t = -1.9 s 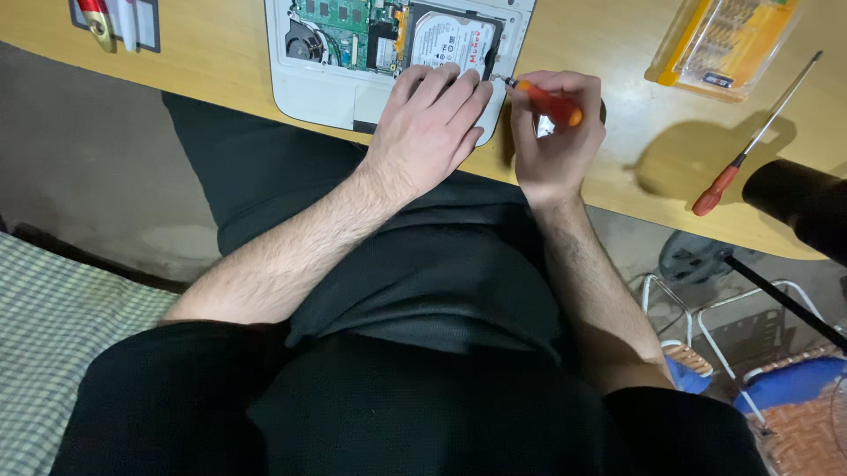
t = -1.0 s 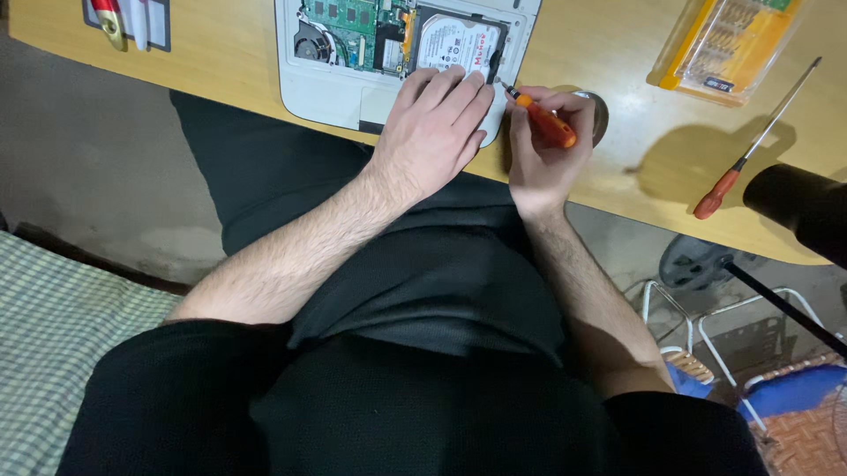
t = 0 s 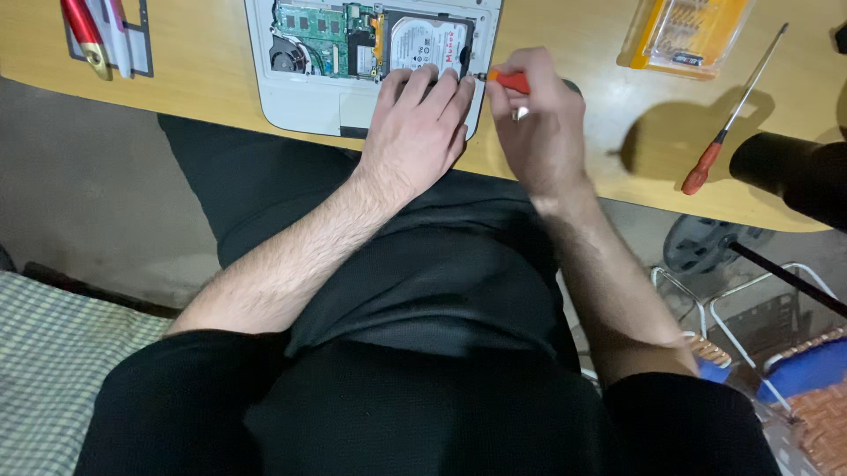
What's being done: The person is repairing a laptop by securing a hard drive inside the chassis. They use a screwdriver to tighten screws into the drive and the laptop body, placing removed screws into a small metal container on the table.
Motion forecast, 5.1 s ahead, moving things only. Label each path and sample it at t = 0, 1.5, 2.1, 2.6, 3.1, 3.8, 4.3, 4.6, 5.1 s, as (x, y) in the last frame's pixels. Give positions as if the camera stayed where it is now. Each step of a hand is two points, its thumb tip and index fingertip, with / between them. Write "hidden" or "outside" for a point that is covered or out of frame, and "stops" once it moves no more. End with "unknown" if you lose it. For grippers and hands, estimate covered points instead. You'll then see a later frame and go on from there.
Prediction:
short orange-red screwdriver: (511, 81) (473, 75) (477, 75) (475, 77) (469, 74) (468, 78) (471, 75) (475, 73) (483, 74)
right hand: (493, 84)/(505, 69) (479, 45)/(519, 110) (506, 61)/(526, 109) (466, 61)/(528, 81) (500, 52)/(512, 83) (456, 52)/(519, 82) (482, 52)/(511, 79) (488, 60)/(515, 76) (488, 69)/(516, 64)

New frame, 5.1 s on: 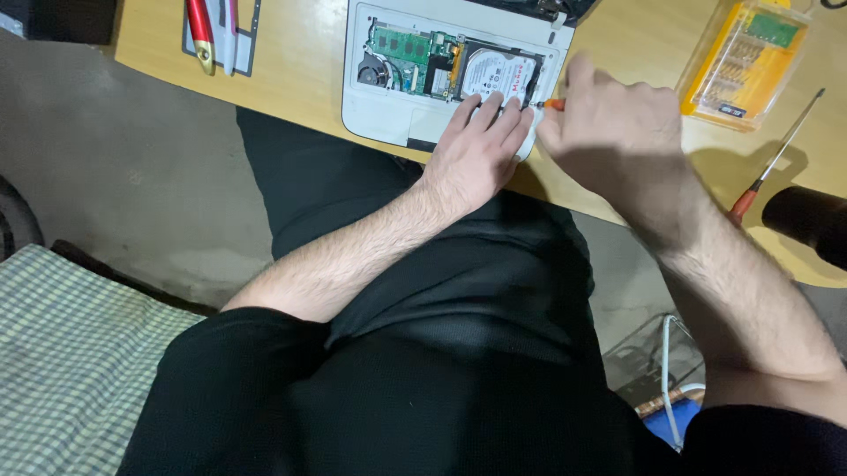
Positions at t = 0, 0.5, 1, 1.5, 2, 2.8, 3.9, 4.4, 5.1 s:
short orange-red screwdriver: (557, 104) (555, 105) (545, 107) (545, 105) (547, 103) (550, 101) (688, 186) (685, 157) (660, 182)
left hand: (511, 152)/(527, 109) (511, 154)/(527, 108) (513, 153)/(530, 108) (512, 157)/(497, 88) (513, 156)/(498, 87) (515, 156)/(496, 87) (506, 153)/(496, 91) stops
right hand: (562, 101)/(590, 99) (554, 79)/(598, 111) (544, 93)/(582, 116) (560, 91)/(579, 117) (541, 94)/(563, 102) (553, 96)/(567, 78) (725, 180)/(696, 177) (679, 147)/(697, 151) (638, 177)/(666, 177)

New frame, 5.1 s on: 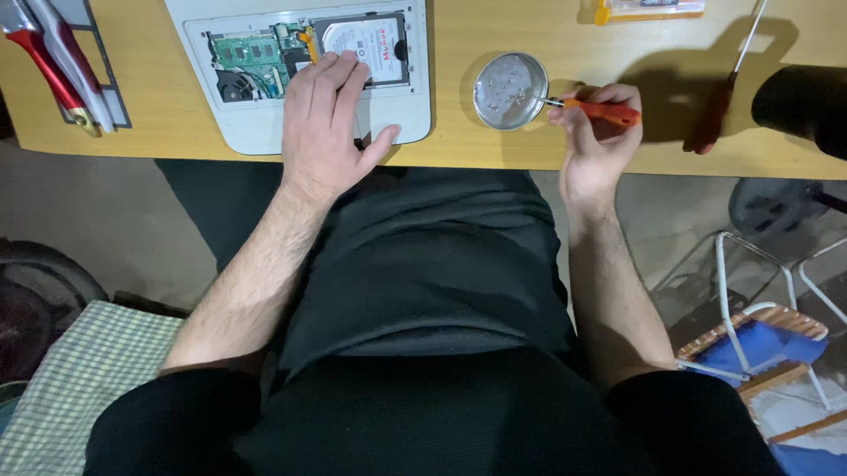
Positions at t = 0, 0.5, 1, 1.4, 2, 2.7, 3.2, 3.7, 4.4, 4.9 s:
short orange-red screwdriver: (590, 110) (544, 132) (584, 122) (574, 121) (572, 118) (583, 79) (354, 4) (339, 6) (331, 13) (333, 12)
left hand: (396, 121)/(363, 67) (394, 123)/(362, 69) (395, 121)/(363, 68) (396, 121)/(364, 69) (395, 120)/(363, 66) (378, 109)/(355, 65) (369, 102)/(333, 61) (363, 101)/(329, 58) stops
right hand: (565, 111)/(594, 103) (522, 122)/(544, 125) (566, 111)/(589, 117) (551, 107)/(577, 115) (552, 104)/(579, 114) (565, 67)/(590, 76) (337, 4)/outside (325, 7)/outside (317, 14)/outside (319, 11)/outside

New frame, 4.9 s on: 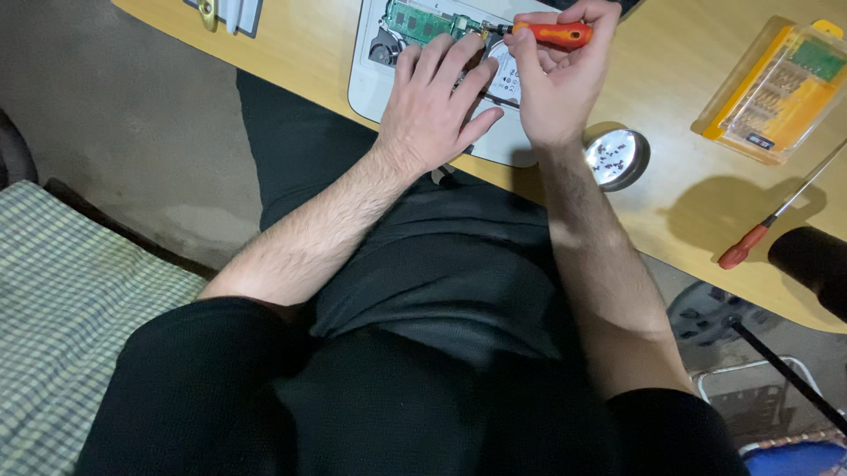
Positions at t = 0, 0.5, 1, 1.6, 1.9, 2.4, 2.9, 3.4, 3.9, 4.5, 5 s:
short orange-red screwdriver: (539, 32) (540, 33) (544, 34) (537, 34) (532, 31) (507, 24) (498, 16) (493, 34) (495, 36) (490, 35) (486, 30)
right hand: (524, 24)/(561, 23) (525, 26)/(561, 23) (531, 29)/(568, 26) (519, 26)/(559, 27) (517, 26)/(549, 18) (496, 26)/(528, 19) (492, 20)/outside (482, 1)/(542, 23) (486, 9)/(545, 3) (498, 19)/(529, 5) (491, 11)/(529, 9)

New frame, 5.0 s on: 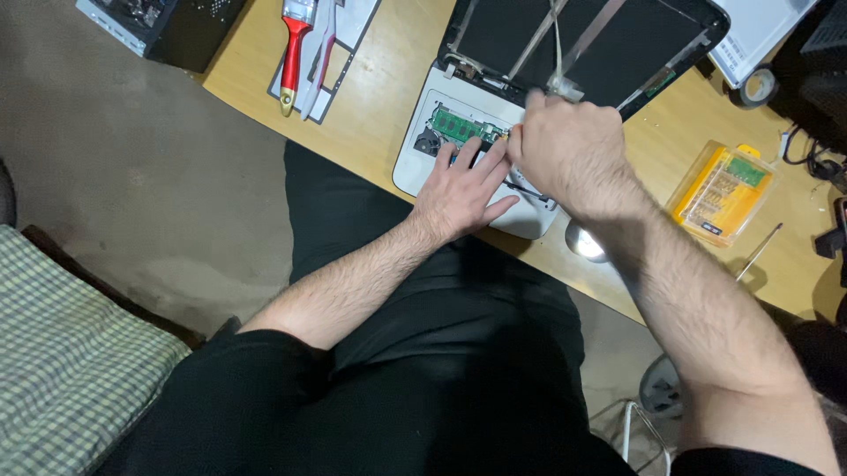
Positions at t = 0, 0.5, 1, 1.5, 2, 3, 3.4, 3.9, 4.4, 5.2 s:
short orange-red screwdriver: (510, 135) (516, 132) (517, 132) (514, 134) (519, 130) (537, 236) (524, 271) (546, 280) (582, 299) (635, 267)
left hand: (518, 194)/(508, 157) (518, 194)/(509, 156) (519, 194)/(509, 158) (517, 194)/(511, 159) (513, 189)/(502, 177) (458, 217)/(463, 217) (486, 256)/(487, 253) (502, 271)/(505, 269) (529, 283)/(534, 276) (517, 242)/(504, 245)
right hand: (516, 123)/(541, 123) (528, 124)/(548, 128) (531, 125)/(539, 131) (522, 124)/(536, 125) (520, 127)/(538, 124) (527, 238)/(523, 225) (516, 278)/(522, 263) (531, 282)/(542, 275) (574, 299)/(573, 294) (616, 254)/(638, 264)

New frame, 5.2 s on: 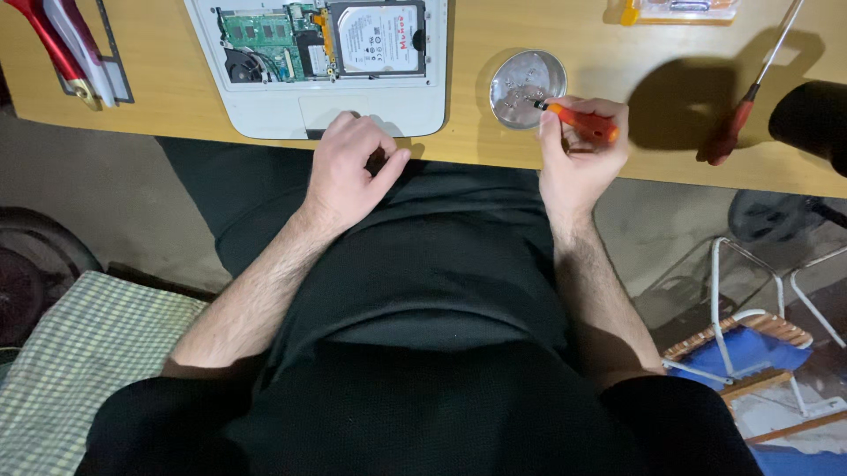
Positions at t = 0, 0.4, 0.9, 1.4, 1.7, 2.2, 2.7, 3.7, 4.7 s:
short orange-red screwdriver: (573, 118) (573, 108) (572, 106) (571, 113) (564, 105) (563, 103) (484, 97) (343, 52) (346, 55)
left hand: (405, 148)/(390, 158) (406, 149)/(387, 160) (407, 148)/(389, 159) (407, 148)/(389, 160) (407, 149)/(390, 159) (408, 149)/(390, 158) (379, 138)/(364, 159) (361, 128)/(320, 86) (375, 122)/(315, 77)
right hand: (546, 110)/(574, 113) (549, 101)/(577, 103) (548, 100)/(573, 103) (547, 104)/(574, 106) (539, 97)/(567, 99) (539, 96)/(566, 97) (455, 97)/(480, 83) (322, 58)/(330, 47) (325, 61)/(331, 49)

